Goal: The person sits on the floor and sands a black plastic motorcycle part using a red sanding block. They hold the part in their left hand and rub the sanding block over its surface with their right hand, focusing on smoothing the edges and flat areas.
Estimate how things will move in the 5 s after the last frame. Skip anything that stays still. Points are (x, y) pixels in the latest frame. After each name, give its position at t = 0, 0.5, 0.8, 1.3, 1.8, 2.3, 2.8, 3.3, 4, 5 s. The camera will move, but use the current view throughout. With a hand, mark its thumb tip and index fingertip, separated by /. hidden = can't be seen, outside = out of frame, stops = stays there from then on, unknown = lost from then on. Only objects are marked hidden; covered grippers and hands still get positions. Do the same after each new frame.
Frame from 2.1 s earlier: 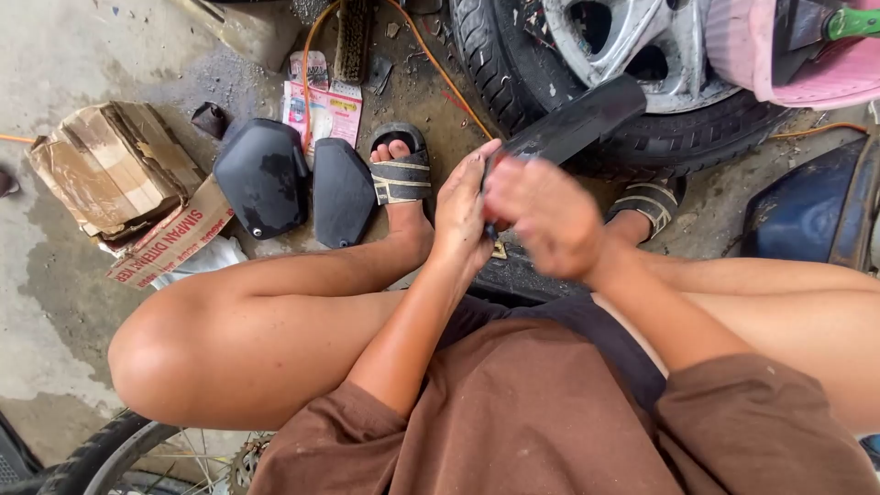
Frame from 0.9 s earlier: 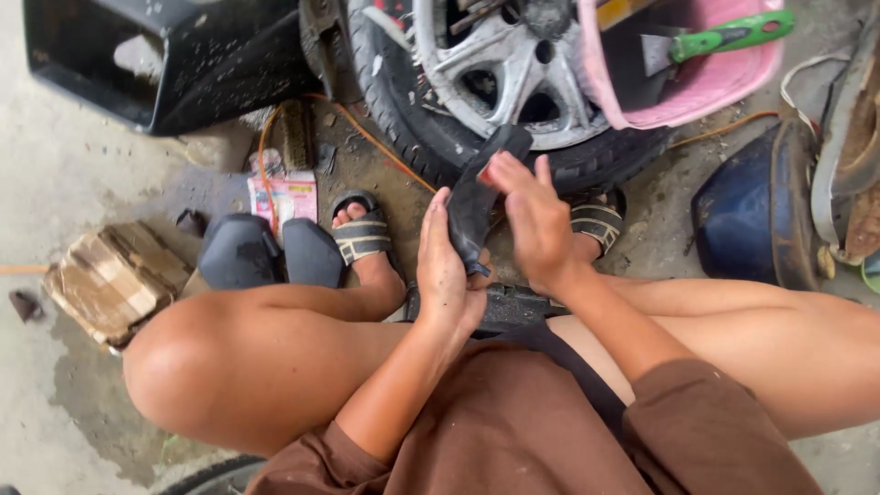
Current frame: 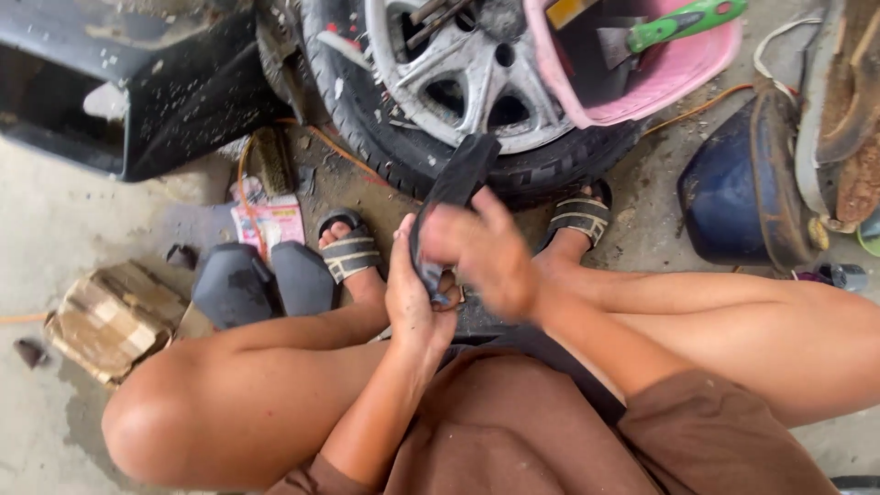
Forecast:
long curved black plastic motorcycle part: (448, 195) (428, 210) (424, 208) (417, 216) stops
red sanding block: (435, 226) (465, 202) (508, 156) (470, 203) (479, 190) (464, 203) (458, 213) (455, 212) (459, 204) (465, 208)
left hand: (402, 230)/(411, 214) (389, 230)/(400, 211) (389, 243)/(392, 218) (404, 260)/(390, 234) (395, 261)/(389, 231) (397, 261)/(390, 233) (395, 262)/(390, 232) (396, 258)/(390, 230) (402, 262)/(394, 233) (404, 259)/(398, 234)
right hand: (455, 264)/(420, 241) (474, 215)/(456, 191) (518, 156)/(523, 123) (469, 206)/(460, 194) (462, 172)/(492, 161) (450, 181)/(454, 191) (441, 193)/(447, 204) (441, 187)/(442, 199) (446, 182)/(457, 205) (450, 183)/(465, 221)

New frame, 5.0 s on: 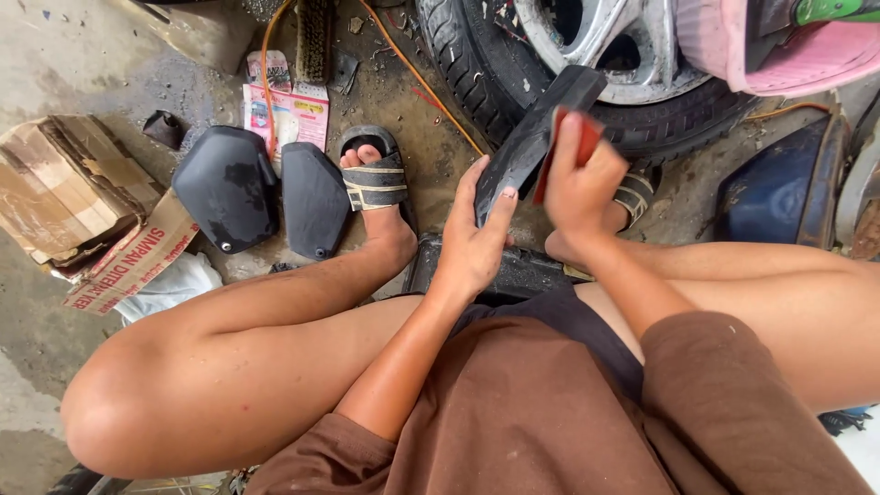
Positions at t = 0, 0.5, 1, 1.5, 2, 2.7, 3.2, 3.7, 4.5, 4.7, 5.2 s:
long curved black plastic motorcycle part: (529, 140) (529, 139) (521, 129) (529, 129) (506, 135) (511, 132) (510, 126) (500, 136) (497, 144) (511, 130) (510, 132)
red sanding block: (571, 148) (563, 163) (581, 124) (597, 98) (548, 113) (566, 64) (567, 62) (533, 88) (526, 93) (582, 53) (565, 66)
left hand: (510, 188)/(488, 158) (510, 192)/(490, 157) (486, 172)/(466, 140) (489, 181)/(475, 145) (470, 175)/(461, 149) (474, 179)/(466, 150) (465, 173)/(462, 147) (466, 174)/(460, 149) (470, 175)/(466, 151) (474, 174)/(470, 151) (468, 170)/(466, 151)
right hand: (568, 113)/(560, 164) (563, 135)/(554, 178) (579, 86)/(580, 141) (600, 60)/(621, 66) (553, 65)/(567, 88) (546, 39)/(574, 72) (564, 15)/(591, 55) (534, 44)/(563, 80) (530, 57)/(553, 91) (603, 13)/(610, 48) (576, 19)/(589, 65)

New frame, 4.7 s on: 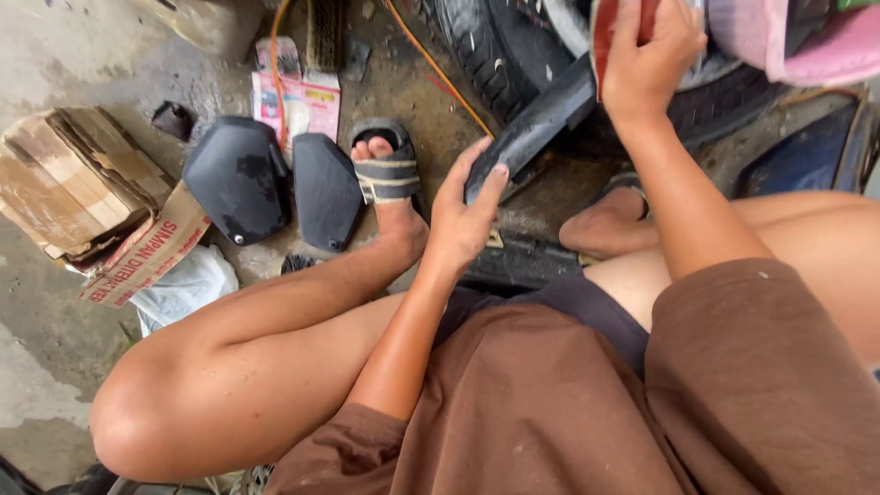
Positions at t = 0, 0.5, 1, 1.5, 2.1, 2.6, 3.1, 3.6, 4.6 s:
long curved black plastic motorcycle part: (539, 121) (537, 123) (522, 136) (541, 119) (538, 122) (549, 114) (544, 116) (534, 124) (536, 127)
red sanding block: (615, 37) (596, 52) (550, 94) (598, 45) (574, 62) (617, 49) (598, 54) (572, 81) (572, 75)
right hand: outside/(644, 32) (611, 1)/(621, 50) (555, 63)/(579, 92) (621, 5)/(608, 50) (597, 22)/(610, 62) (640, 1)/(643, 46) (615, 10)/(621, 58) (581, 39)/(604, 74) (595, 43)/(604, 80)

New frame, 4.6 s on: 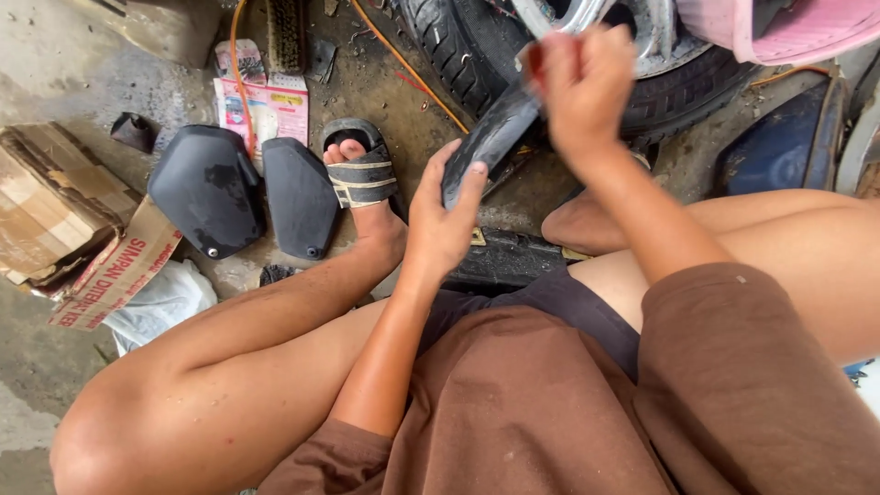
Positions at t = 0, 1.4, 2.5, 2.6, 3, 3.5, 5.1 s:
long curved black plastic motorcycle part: (505, 122) (513, 104) (522, 104) (522, 105) (513, 115) (510, 116) (491, 125)
red sanding block: (539, 67) (583, 164) (632, 104) (611, 104) (565, 50) (581, 47) hidden
left hand: (477, 168)/(462, 144) (463, 151)/(459, 139) (475, 153)/(467, 140) (476, 154)/(467, 141) (483, 161)/(464, 140) (475, 166)/(459, 146) (469, 166)/(455, 146)
right hand: (560, 33)/(572, 71) (573, 131)/(603, 33) (638, 48)/(643, 54) (623, 36)/(628, 73) (577, 18)/(594, 47) outside/(602, 24) unknown

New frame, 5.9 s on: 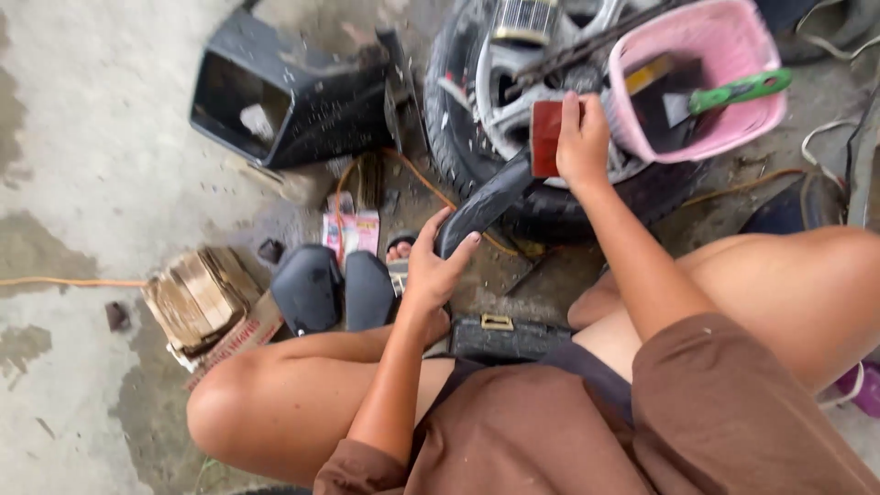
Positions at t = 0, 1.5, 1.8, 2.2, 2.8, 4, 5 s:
long curved black plastic motorcycle part: (490, 201) hidden hidden hidden (431, 194) (436, 227) (441, 210)
red sanding block: (550, 139) hidden hidden hidden hidden (438, 198) (454, 184)
left hand: (475, 238)/(449, 211) (609, 161)/(562, 109) (564, 119)/(540, 53) (460, 171)/(464, 101) (383, 137)/(417, 147) (425, 219)/(425, 181) (418, 236)/(438, 197)
right hand: (570, 97)/(567, 117) (584, 192)/(535, 153) (528, 204)/(520, 156) (467, 250)/(459, 158) (460, 183)/(452, 149) (452, 190)/(436, 154) (458, 192)/(440, 168)

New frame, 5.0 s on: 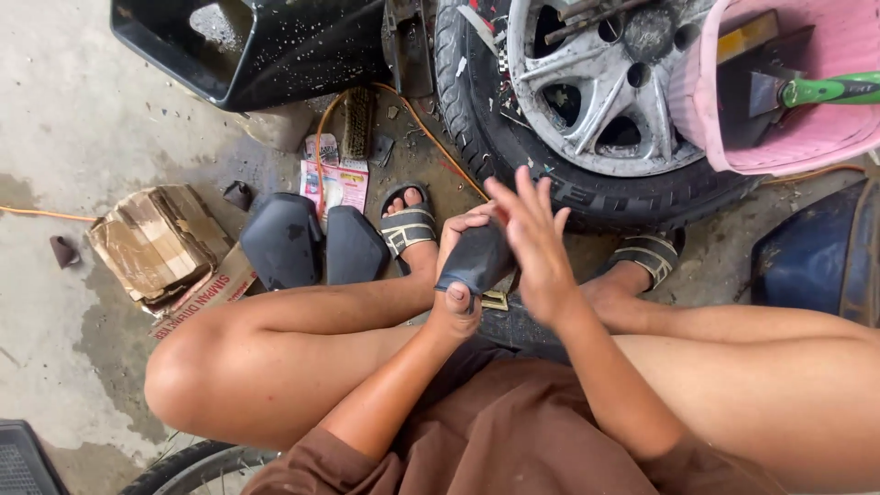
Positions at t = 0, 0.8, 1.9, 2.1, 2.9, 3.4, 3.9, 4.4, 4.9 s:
long curved black plastic motorcycle part: (484, 253) (474, 255) (482, 247) (484, 250) (467, 263) (487, 238) (483, 245) (483, 248) (469, 260)
red sanding block: (500, 217) hidden (496, 203) (505, 203) (476, 235) (474, 241) (474, 257) (476, 263) (486, 241)
left hand: (455, 295)/(478, 227) (444, 297)/(476, 218) (432, 292)/(463, 208) (435, 290)/(464, 204) (439, 300)/(459, 190) (453, 292)/(474, 196) (452, 294)/(469, 184) (457, 302)/(473, 192) (439, 303)/(459, 185)
right hand: (506, 232)/(482, 192) (501, 239)/(479, 192) (512, 219)/(490, 174) (514, 216)/(488, 176) (488, 251)/(468, 201) (492, 252)/(453, 217) (487, 265)/(444, 235) (492, 269)/(448, 234) (508, 238)/(472, 202)

